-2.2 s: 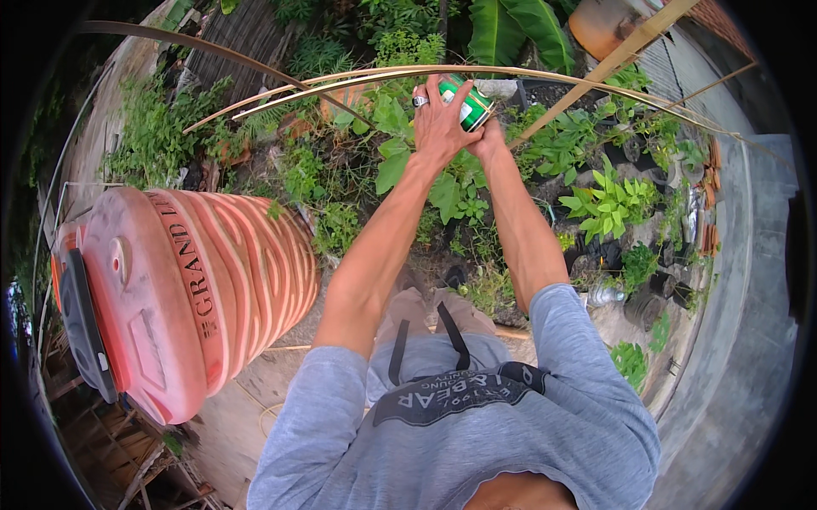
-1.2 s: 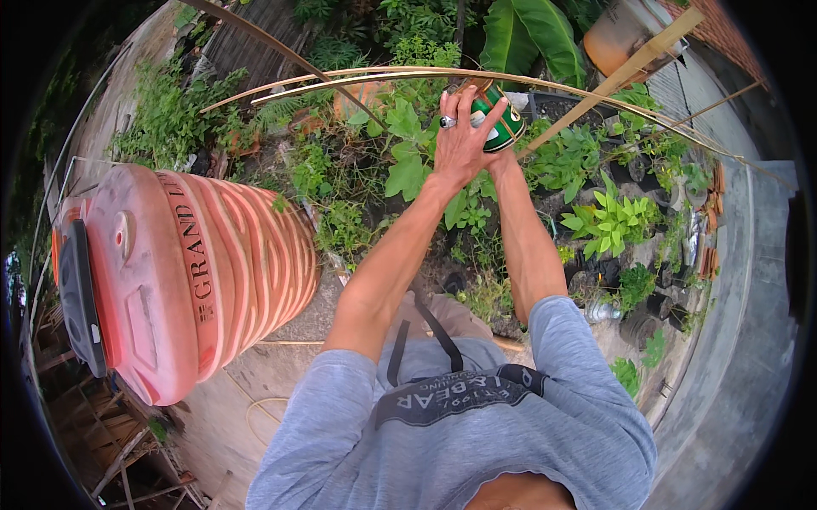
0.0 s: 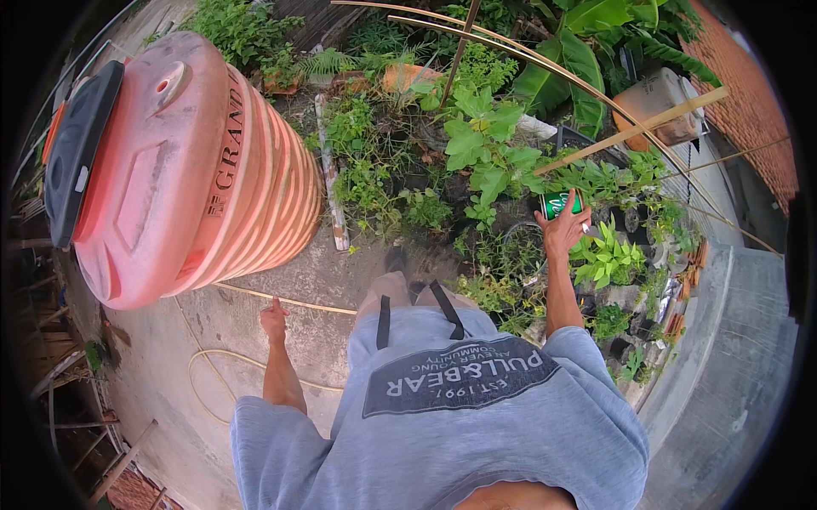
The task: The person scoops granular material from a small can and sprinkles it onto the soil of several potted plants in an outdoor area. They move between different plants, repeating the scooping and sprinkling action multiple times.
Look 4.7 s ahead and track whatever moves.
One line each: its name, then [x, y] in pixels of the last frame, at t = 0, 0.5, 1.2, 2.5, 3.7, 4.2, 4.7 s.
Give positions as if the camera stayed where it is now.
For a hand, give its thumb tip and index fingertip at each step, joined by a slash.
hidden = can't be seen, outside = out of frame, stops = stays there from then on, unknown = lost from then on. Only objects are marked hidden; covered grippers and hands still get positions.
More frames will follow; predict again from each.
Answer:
green tin can with gold interior: [560, 204] [521, 242] [256, 371] [145, 357] [114, 282] [135, 250] [146, 251]
left hand: [276, 297]/[286, 315] [379, 408]/[379, 403] [251, 390]/[262, 375] [137, 361]/[149, 358] [113, 287]/[120, 286] [125, 303]/[134, 303] [142, 349]/[148, 353]
right hand: [543, 215]/[575, 191] [523, 232]/[541, 244] [244, 372]/[262, 351] [120, 406]/[122, 399] [110, 282]/[121, 274] [138, 260]/[134, 244] [145, 256]/[148, 243]

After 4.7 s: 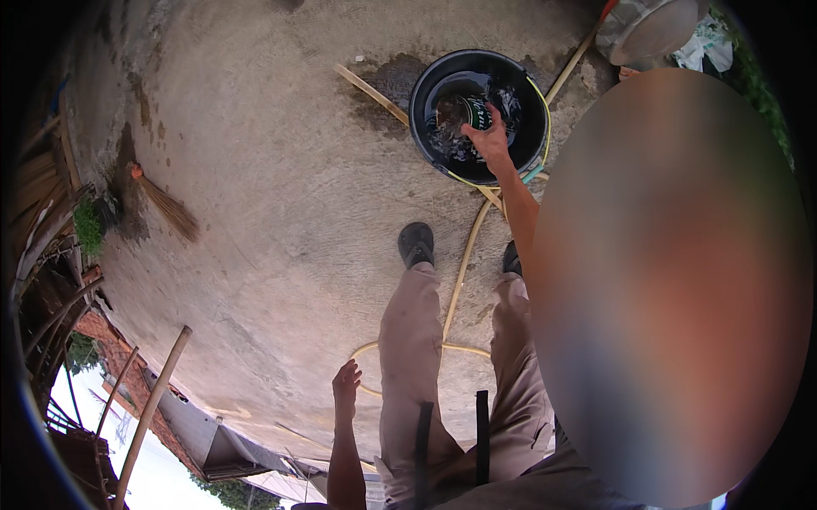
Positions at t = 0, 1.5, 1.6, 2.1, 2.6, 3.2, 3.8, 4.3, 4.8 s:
green tin can with gold interior: [467, 116] [602, 473] [601, 476] [574, 479] [586, 476] [649, 452] [717, 418] [745, 389] [744, 381]
left hand: [351, 365]/[353, 361] [576, 436]/[566, 423] [586, 437]/[575, 424] [605, 394]/[598, 386] [667, 423]/[664, 419] [645, 410]/[642, 406] [696, 387]/[693, 384] [666, 400]/[663, 397] [670, 411]/[667, 408]
right hand: [463, 131]/[488, 104] [592, 485]/[599, 471] [590, 487]/[597, 474] [566, 490]/[567, 479] [582, 484]/[580, 475] [644, 460]/[643, 451] [714, 426]/[712, 419] [746, 396]/[743, 387] [748, 385]/[744, 379]

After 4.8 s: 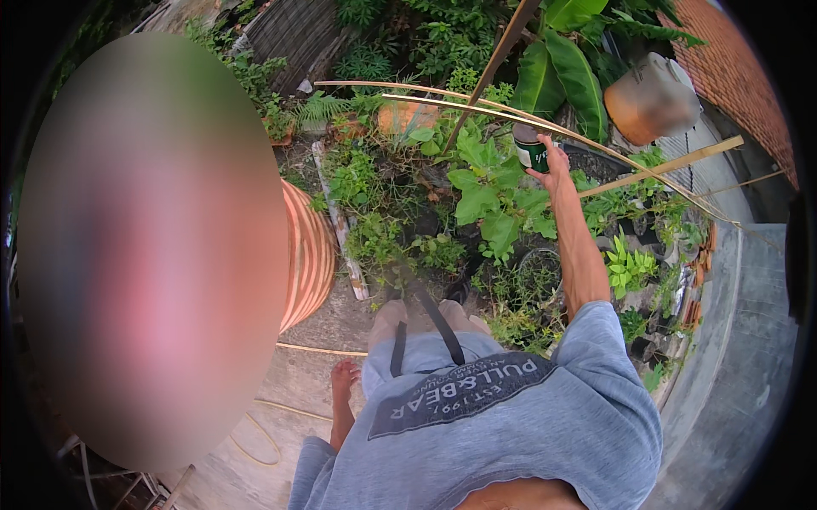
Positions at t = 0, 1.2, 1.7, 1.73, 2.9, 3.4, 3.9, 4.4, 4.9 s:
green tin can with gold interior: [532, 147] [533, 144] [526, 150] [525, 150] [520, 151] [525, 148] [470, 225] [420, 234] [408, 229]
left hand: [347, 362]/[350, 360] [352, 349]/[354, 348] [362, 361]/[365, 359] [362, 361]/[365, 360] [370, 284]/[378, 290] [427, 230]/[431, 234] [451, 225]/[446, 219] [411, 242]/[398, 230] [409, 238]/[394, 223]
right hand: [539, 135]/[544, 146] [540, 132]/[541, 142] [531, 138]/[542, 149] [529, 137]/[540, 148] [526, 141]/[533, 149] [533, 140]/[536, 149] [489, 231]/[492, 223] [442, 223]/[442, 215] [418, 216]/[411, 217]

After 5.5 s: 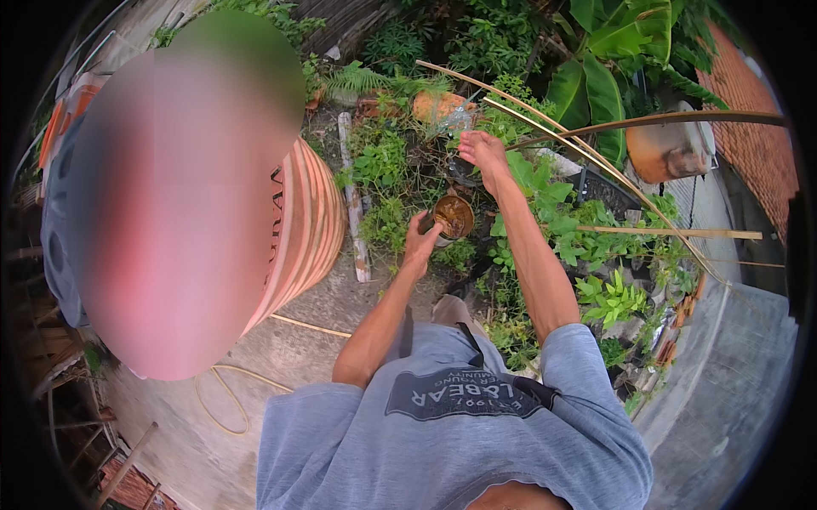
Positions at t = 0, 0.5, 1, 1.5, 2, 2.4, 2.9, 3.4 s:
green tin can with gold interior: [448, 219] [447, 231] [483, 226] [505, 238] [536, 244] [539, 252] [585, 232] [569, 218]
left hand: [440, 225]/[426, 213] [443, 236]/[432, 222] [475, 228]/[461, 218] [495, 241]/[482, 225] [531, 244]/[517, 231] [538, 254]/[523, 246] [549, 265]/[535, 252] [359, 344]/[355, 342]
right hand: [467, 139]/[461, 142] [450, 217]/[444, 219] [560, 140]/[554, 137] [483, 230]/[482, 230] [551, 210]/[547, 220] [571, 239]/[564, 238] [597, 233]/[593, 244] [582, 208]/[577, 237]

